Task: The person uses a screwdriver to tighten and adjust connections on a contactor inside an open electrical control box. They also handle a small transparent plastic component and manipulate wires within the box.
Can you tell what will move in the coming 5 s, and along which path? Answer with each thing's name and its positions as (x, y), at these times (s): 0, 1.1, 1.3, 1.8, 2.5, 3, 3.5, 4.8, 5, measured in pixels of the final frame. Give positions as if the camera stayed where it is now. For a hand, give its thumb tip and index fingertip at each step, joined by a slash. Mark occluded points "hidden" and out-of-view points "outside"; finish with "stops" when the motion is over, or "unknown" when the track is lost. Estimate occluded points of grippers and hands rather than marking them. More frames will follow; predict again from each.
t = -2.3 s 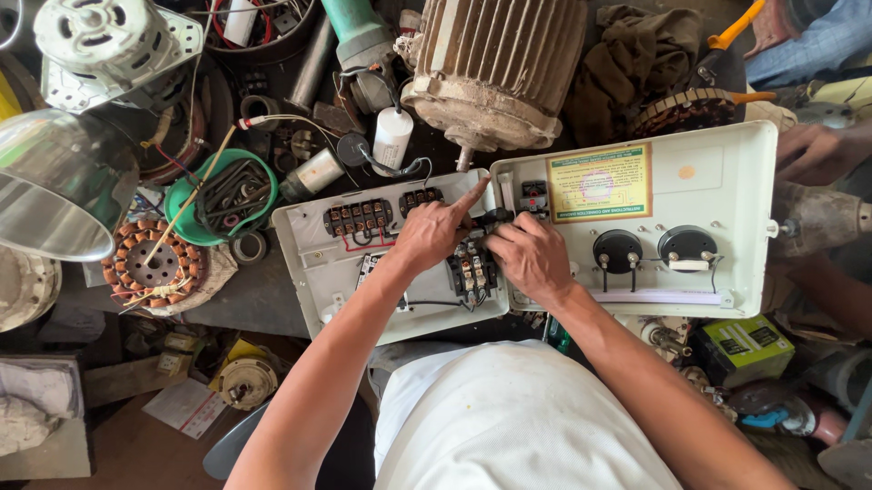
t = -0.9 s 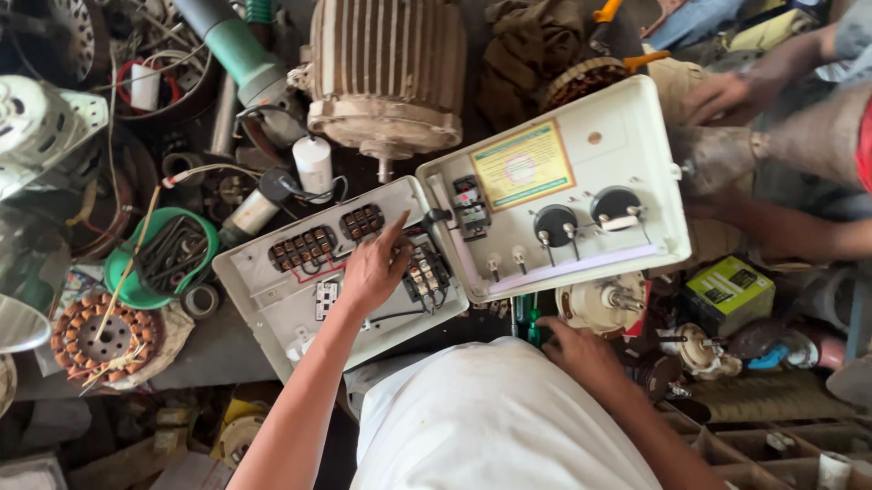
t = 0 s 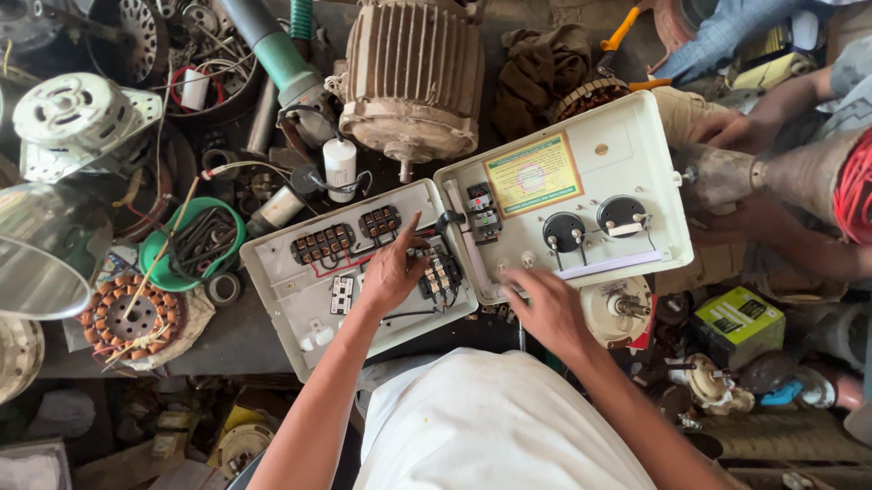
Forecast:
left hand: (425, 260)/(415, 208) (431, 270)/(384, 202) (432, 270)/(384, 203) (433, 270)/(384, 204) (433, 271)/(386, 207) (433, 269)/(387, 203) (431, 269)/(396, 203) (426, 255)/(386, 213) (425, 254)/(385, 214)
right hand: (505, 290)/(506, 278) (430, 246)/(401, 258) (435, 246)/(400, 259) (438, 247)/(401, 257) (435, 244)/(402, 258) (432, 244)/(403, 256) (452, 263)/(460, 262) (449, 250)/(463, 259) (451, 250)/(462, 260)

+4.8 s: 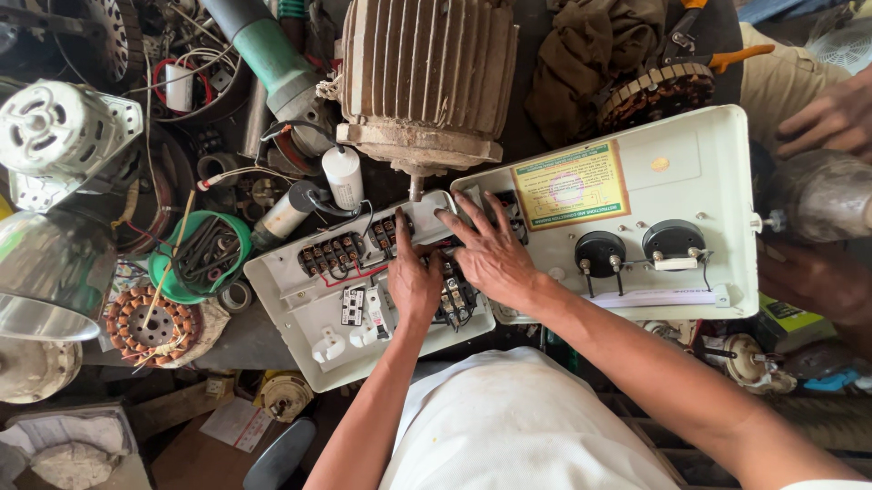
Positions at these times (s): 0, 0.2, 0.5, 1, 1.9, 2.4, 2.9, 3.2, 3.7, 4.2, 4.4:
left hand: (436, 256)/(392, 211) (436, 255)/(391, 211) (434, 257)/(391, 211) (435, 258)/(392, 210) (436, 255)/(386, 213) (435, 258)/(390, 211) (434, 254)/(397, 207) (433, 249)/(403, 211) (432, 244)/(420, 232) (434, 245)/(417, 223) (436, 250)/(404, 200)
right hand: (461, 257)/(476, 266) (463, 257)/(475, 267) (467, 262)/(475, 268) (460, 269)/(469, 268) (459, 271)/(467, 267) (458, 273)/(466, 266) (443, 263)/(452, 266) (439, 258)/(407, 235) (441, 256)/(404, 243) (443, 256)/(442, 254) (470, 261)/(469, 255)

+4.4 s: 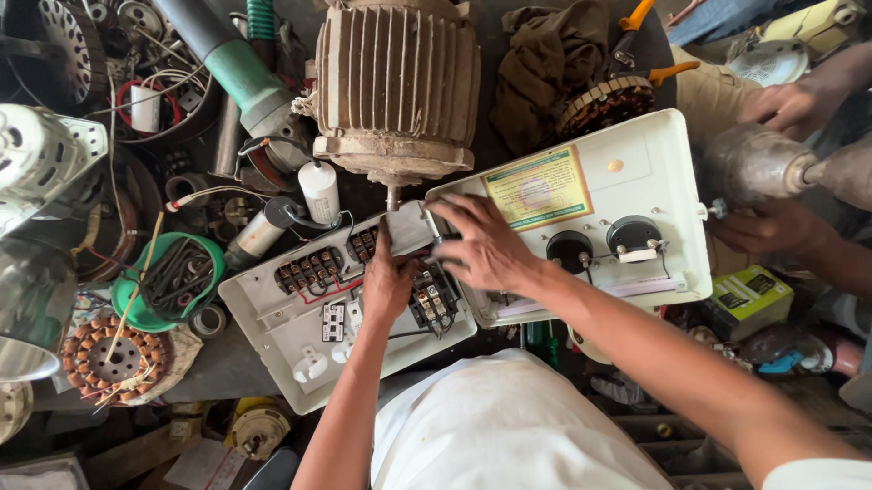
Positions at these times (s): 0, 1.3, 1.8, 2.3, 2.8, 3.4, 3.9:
right hand: (448, 268)/(447, 262) (442, 269)/(457, 275) (444, 265)/(457, 275) (460, 274)/(457, 280) (450, 267)/(450, 275) (443, 270)/(453, 274) (453, 262)/(453, 267)

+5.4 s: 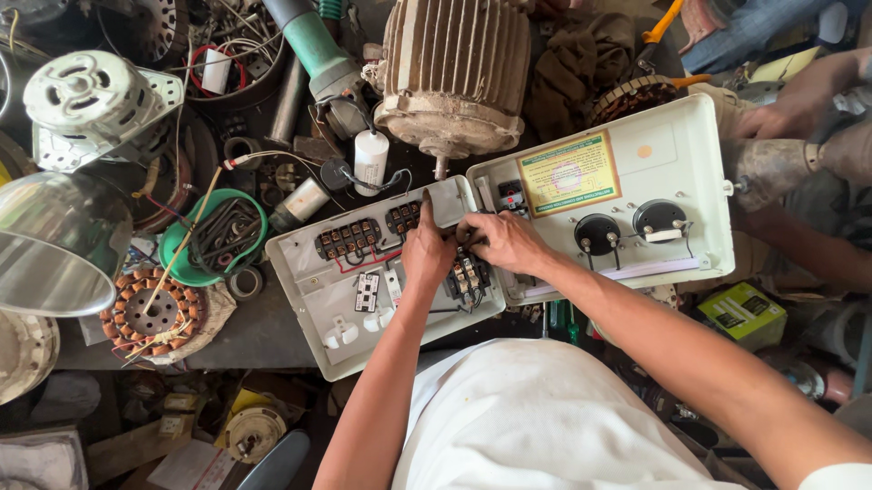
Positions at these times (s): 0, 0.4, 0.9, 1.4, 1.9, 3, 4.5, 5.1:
right hand: (474, 247)/(464, 235) (475, 247)/(462, 238) (479, 240)/(465, 236) (478, 242)/(460, 233) (471, 247)/(467, 235) (470, 247)/(470, 232) (471, 231)/(469, 223) (485, 261)/(470, 244)

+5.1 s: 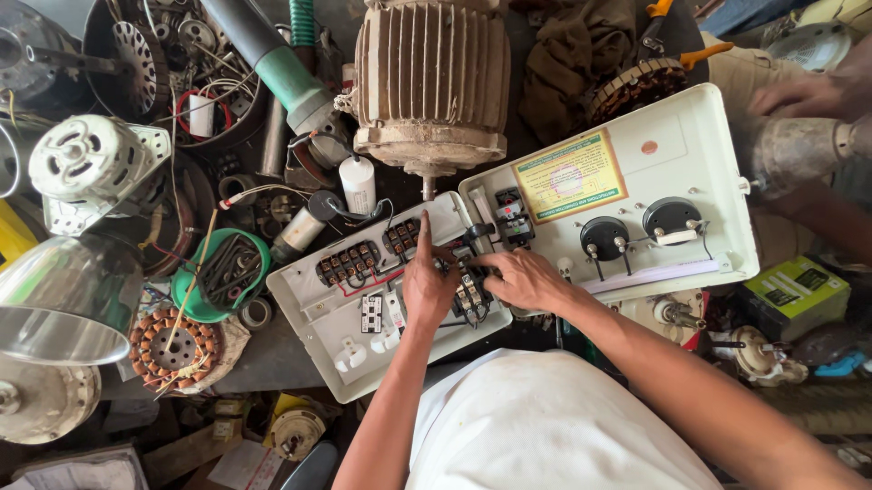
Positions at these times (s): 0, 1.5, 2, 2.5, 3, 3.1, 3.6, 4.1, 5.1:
green-handled screwdriver: hidden (592, 327) (683, 412) (591, 316) (555, 249) (550, 244) (564, 204) (565, 188) (522, 255)
left hand: (452, 271)/(421, 212) (444, 258)/(429, 211) stops
right hand: (489, 281)/(474, 263) (580, 363)/(587, 332) (697, 434)/(710, 411) (618, 301)/(656, 282) (574, 234)/(595, 201) (570, 227)/(589, 194) (592, 180)/(609, 149) (592, 159)/(613, 136) (530, 247)/(555, 212)

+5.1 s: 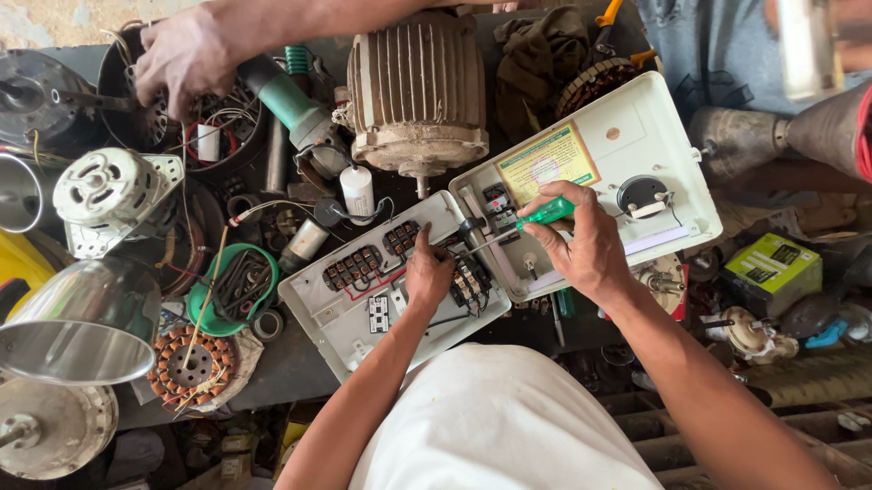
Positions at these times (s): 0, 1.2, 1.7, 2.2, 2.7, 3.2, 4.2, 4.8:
green-handled screwdriver: (522, 225) (501, 285) (507, 282) (488, 280) (484, 286) (488, 278) stops
right hand: (527, 226)/(545, 189) (497, 292)/(482, 287) (491, 291)/(484, 274) (491, 296)/(484, 282) (489, 292)/(484, 269) (488, 285)/(484, 267) (484, 277)/(486, 254) (487, 284)/(483, 258)

